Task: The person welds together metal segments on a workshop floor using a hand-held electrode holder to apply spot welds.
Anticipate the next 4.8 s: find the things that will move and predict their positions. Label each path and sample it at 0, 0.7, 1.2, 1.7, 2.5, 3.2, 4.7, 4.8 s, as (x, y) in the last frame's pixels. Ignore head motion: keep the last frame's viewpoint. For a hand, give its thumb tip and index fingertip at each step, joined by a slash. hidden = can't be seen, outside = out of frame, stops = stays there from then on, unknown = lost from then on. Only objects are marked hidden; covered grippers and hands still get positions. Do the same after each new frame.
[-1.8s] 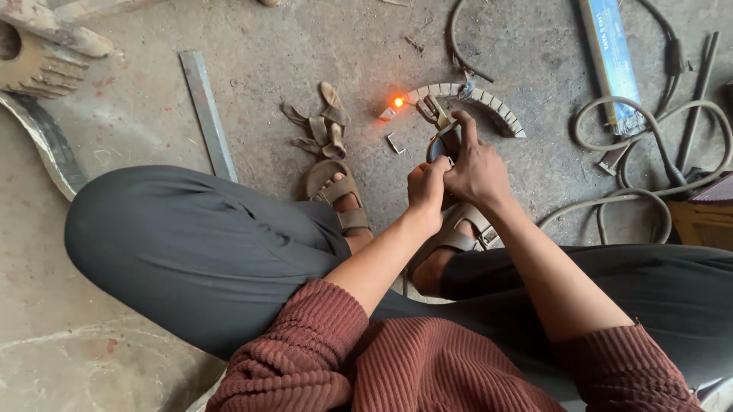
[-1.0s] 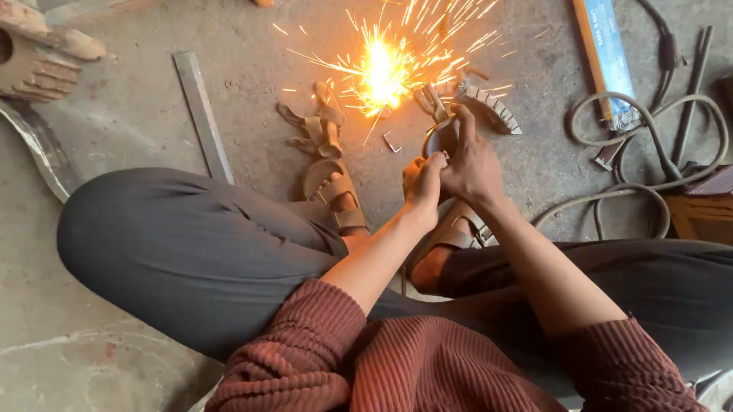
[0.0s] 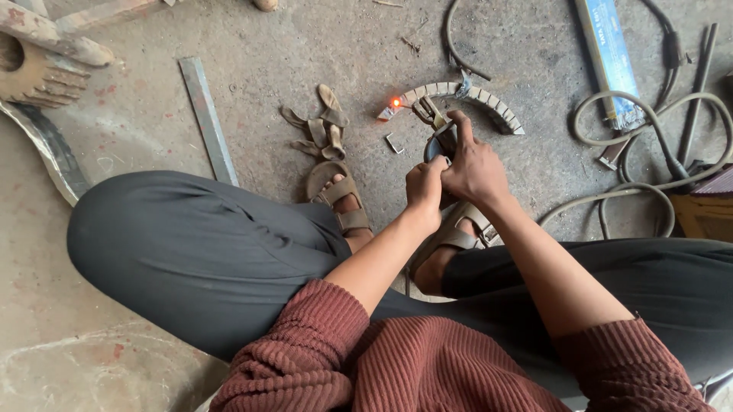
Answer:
right hand: (439, 161)/(457, 110) (441, 161)/(457, 108) (439, 161)/(457, 111) (443, 160)/(458, 109) (440, 158)/(460, 107) (439, 161)/(457, 112) (437, 151)/(460, 94) (437, 152)/(460, 95)

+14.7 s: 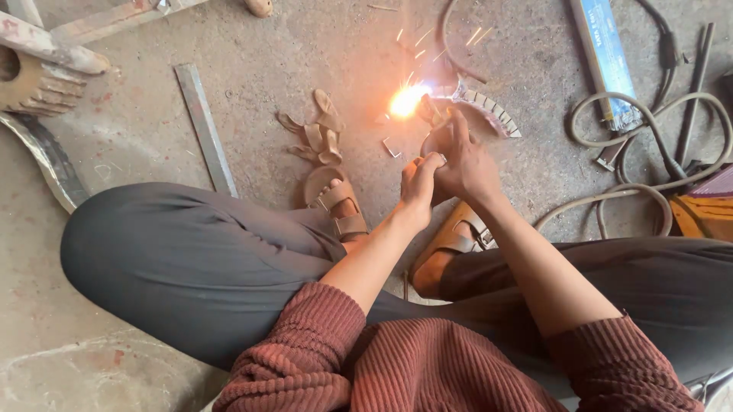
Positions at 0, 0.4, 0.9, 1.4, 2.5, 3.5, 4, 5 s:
welding electrode holder: (443, 132) (444, 131) (444, 132) (475, 112) (457, 120) stops
left hand: (439, 159)/(436, 168) (439, 157)/(443, 166) (441, 158)/(442, 165) (455, 148)/(460, 143) (447, 164)/(453, 145) (443, 146)/(444, 154) (445, 147)/(445, 153) (446, 151)/(449, 145)
right hand: (431, 157)/(455, 106) (429, 157)/(458, 102) (432, 158)/(456, 106) (445, 136)/(501, 86) (436, 146)/(458, 101) (440, 147)/(463, 98) (439, 146)/(465, 92) (435, 148)/(461, 96)

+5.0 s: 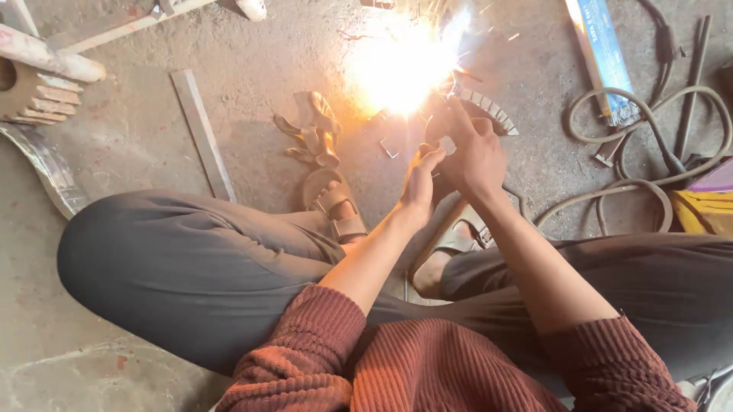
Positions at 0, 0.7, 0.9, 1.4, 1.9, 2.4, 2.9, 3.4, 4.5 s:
left hand: (440, 150)/(444, 144) (442, 150)/(438, 156) stops

